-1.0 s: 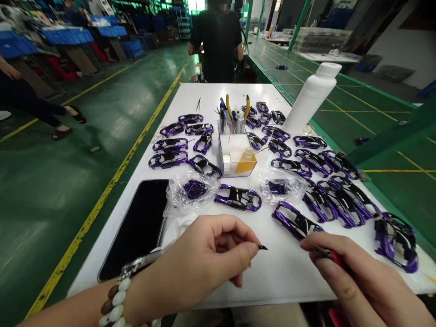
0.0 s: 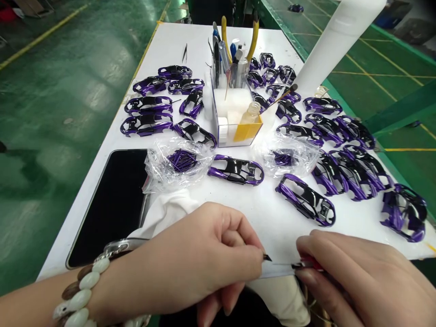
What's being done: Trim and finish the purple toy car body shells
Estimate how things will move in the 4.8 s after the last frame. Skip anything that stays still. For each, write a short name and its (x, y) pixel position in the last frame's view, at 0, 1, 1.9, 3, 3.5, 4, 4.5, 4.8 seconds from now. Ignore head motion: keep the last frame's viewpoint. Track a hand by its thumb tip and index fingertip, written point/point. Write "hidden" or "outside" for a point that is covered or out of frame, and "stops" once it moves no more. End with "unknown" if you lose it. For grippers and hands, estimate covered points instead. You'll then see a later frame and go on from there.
red utility knife: (308, 264) (315, 271) (334, 255) (324, 263) (317, 253) (313, 251) (303, 245) (299, 238)
small dark plastic trim piece: (266, 258) (276, 279) (273, 274) (278, 258) (271, 240) (271, 238) (266, 234) (263, 230)
left hand: (261, 275)/(257, 274) (271, 272)/(268, 288) (272, 273)/(260, 283) (272, 267)/(267, 270) (268, 241)/(263, 256) (269, 238)/(263, 252) (273, 245)/(263, 252) (266, 238)/(258, 246)
right hand: (303, 269)/(307, 273) (311, 275)/(310, 267) (310, 263)/(303, 249) (318, 269)/(319, 262) (308, 261)/(313, 252) (286, 262)/(295, 236) (296, 252)/(308, 262) (286, 248)/(304, 254)

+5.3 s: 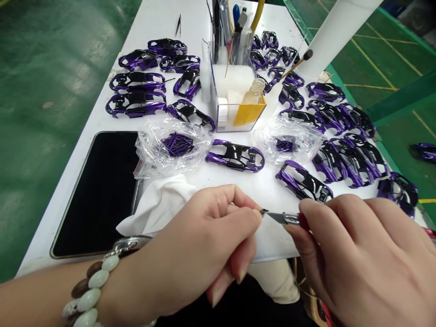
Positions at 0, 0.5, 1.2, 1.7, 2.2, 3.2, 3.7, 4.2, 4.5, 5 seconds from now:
red utility knife: (297, 219) (311, 222) (305, 222) (300, 222) (328, 207) (294, 235) (297, 235) (290, 233) (292, 233) (293, 236)
small dark plastic trim piece: (263, 212) (264, 212) (265, 212) (265, 214) (270, 216) (279, 225) (278, 224) (274, 225) (276, 225) (280, 231)
left hand: (262, 219)/(255, 239) (263, 213)/(260, 234) (267, 222)/(257, 229) (270, 219)/(256, 234) (271, 217)/(265, 232) (277, 236)/(274, 242) (274, 225)/(271, 239) (265, 226)/(266, 236) (269, 228)/(270, 242) (271, 236)/(273, 246)
right hand: (294, 229)/(305, 230) (293, 236)/(298, 222) (292, 235)/(299, 225) (288, 229)/(298, 222) (318, 218)/(314, 206) (296, 237)/(301, 260) (289, 237)/(292, 243) (290, 237)/(301, 268) (299, 239)/(303, 266) (303, 236)/(308, 268)

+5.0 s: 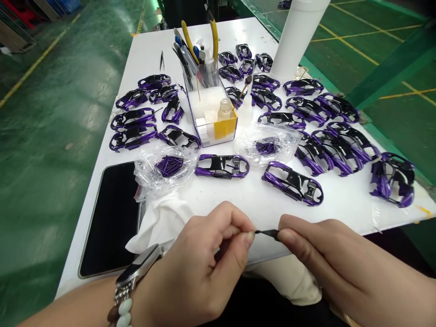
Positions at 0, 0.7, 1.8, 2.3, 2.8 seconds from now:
red utility knife: (275, 234) (306, 236) (286, 235) (283, 241) (296, 236)
small dark plastic trim piece: (257, 232) (265, 232) (261, 237) (264, 245) (263, 239)
left hand: (249, 237)/(252, 246) (259, 238)/(265, 244) (252, 239)/(262, 254) (251, 247)/(264, 260) (249, 243)/(262, 250)
right hand: (276, 234)/(295, 263) (304, 240)/(312, 246) (286, 245)/(320, 258) (283, 243)/(321, 262) (296, 239)/(326, 263)

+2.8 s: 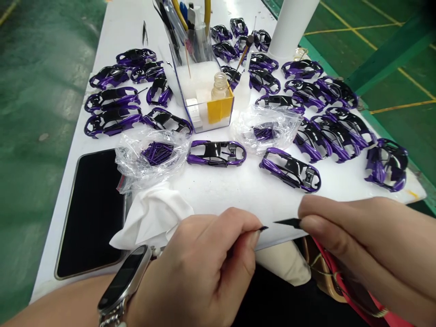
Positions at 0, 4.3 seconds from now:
right hand: (298, 227)/(326, 249) (194, 29)/(202, 26)

